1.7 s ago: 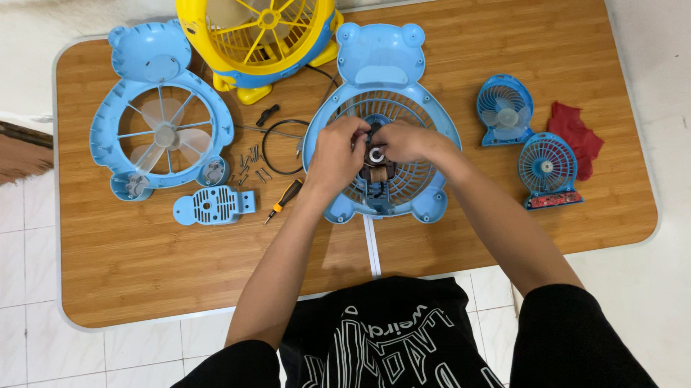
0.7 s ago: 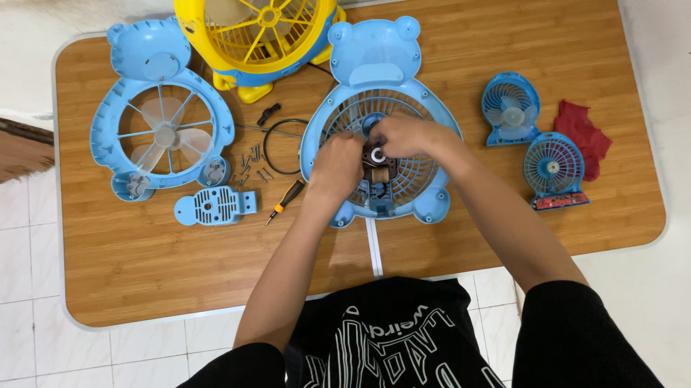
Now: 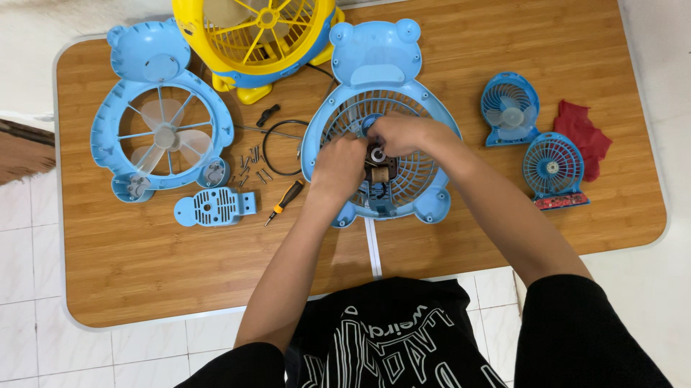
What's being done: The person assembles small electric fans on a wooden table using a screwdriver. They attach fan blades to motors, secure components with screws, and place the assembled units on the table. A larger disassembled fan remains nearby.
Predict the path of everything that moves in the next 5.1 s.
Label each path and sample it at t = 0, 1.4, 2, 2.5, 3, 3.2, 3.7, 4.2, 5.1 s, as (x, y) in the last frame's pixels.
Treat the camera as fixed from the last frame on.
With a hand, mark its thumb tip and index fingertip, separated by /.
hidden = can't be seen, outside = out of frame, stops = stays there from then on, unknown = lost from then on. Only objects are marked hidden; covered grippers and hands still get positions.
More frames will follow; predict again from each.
black motor bracket: (269, 113) (269, 113) (270, 112) (272, 114) (251, 113) (263, 114) (263, 106) (325, 112) (383, 143)
left hand: (353, 164)/(360, 151) (257, 136)/(254, 122) (254, 132)/(250, 116) (251, 124)/(248, 111) (249, 136)/(246, 125) (249, 140)/(247, 126) (242, 120)/(237, 114) (306, 128)/(296, 108) (371, 156)/(372, 139)
right hand: (388, 150)/(372, 143) (280, 120)/(265, 112) (273, 109)/(263, 103) (265, 109)/(260, 108) (273, 117)/(263, 107) (270, 117)/(261, 104) (264, 109)/(239, 93) (329, 106)/(317, 97) (399, 147)/(398, 135)

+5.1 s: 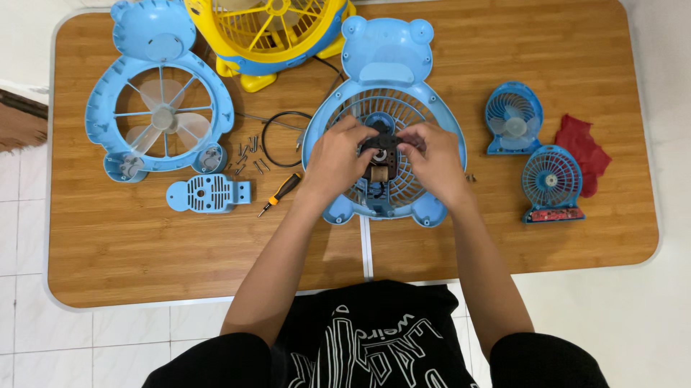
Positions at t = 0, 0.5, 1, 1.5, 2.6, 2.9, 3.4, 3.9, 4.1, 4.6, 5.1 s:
left hand: (372, 153)/(374, 137) (373, 156)/(376, 143) (372, 156)/(375, 142) (372, 158)/(374, 145) (368, 155)/(367, 143) (369, 155)/(368, 144) (371, 156)/(371, 145) (371, 156)/(372, 144) (372, 156)/(374, 143) (357, 157)/(368, 144) (358, 158)/(365, 153)
right hand: (400, 147)/(400, 136) (392, 160)/(394, 139) (394, 159)/(392, 143) (391, 162)/(391, 144) (383, 157)/(384, 145) (386, 156)/(383, 144) (387, 158)/(384, 148) (381, 160)/(387, 143) (382, 161)/(386, 146) (387, 161)/(385, 144) (389, 160)/(385, 146)

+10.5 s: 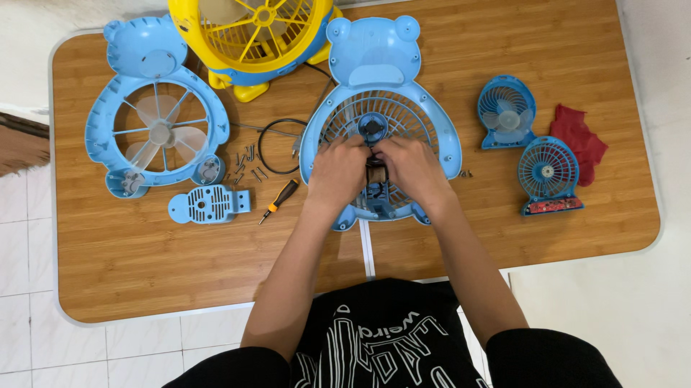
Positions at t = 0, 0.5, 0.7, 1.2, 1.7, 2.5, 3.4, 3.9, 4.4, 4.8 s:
orange and black screwdriver: (279, 200) (279, 200) (279, 200) (279, 200) (279, 200) (275, 196) (205, 169) stops
left hand: (359, 162)/(364, 161) (359, 162)/(363, 162) (361, 161)/(362, 162) (358, 162)/(361, 162) (370, 160)/(366, 153) (285, 199)/(279, 182) (215, 169)/(192, 145) stops
right hand: (381, 155)/(378, 151) (375, 156)/(382, 150) (381, 154)/(377, 150) (375, 155)/(385, 151) (381, 153)/(382, 139) (272, 163)/(273, 156) (249, 153)/(243, 152) (242, 152)/(247, 137) (246, 155)/(247, 139) (245, 157)/(237, 141)

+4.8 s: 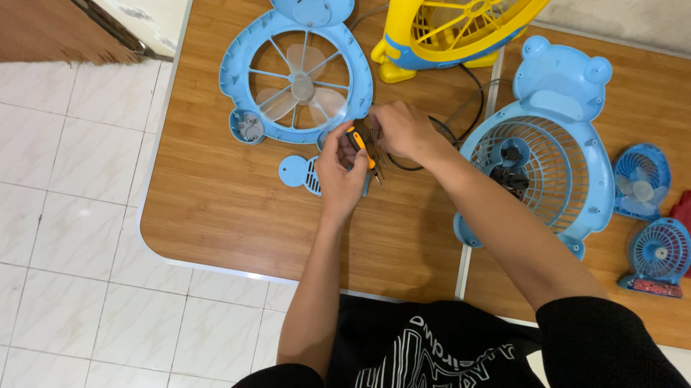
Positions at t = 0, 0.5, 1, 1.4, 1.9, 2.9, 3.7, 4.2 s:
orange and black screwdriver: (364, 152) (366, 151) (450, 152) (606, 180) (600, 182) (614, 199) (612, 209) (617, 207)
left hand: (363, 151)/(352, 122) (364, 149)/(351, 122) (435, 146)/(424, 112) (584, 173)/(597, 137) (574, 180)/(593, 151) (584, 194)/(605, 174) (586, 204)/(619, 193) (575, 205)/(610, 172)
right hand: (380, 146)/(378, 126) (388, 140)/(387, 133) (500, 168)/(501, 162) (557, 196)/(562, 185) (553, 201)/(557, 195) (551, 200)/(553, 196) (597, 190)/(600, 177) (612, 201)/(614, 190)

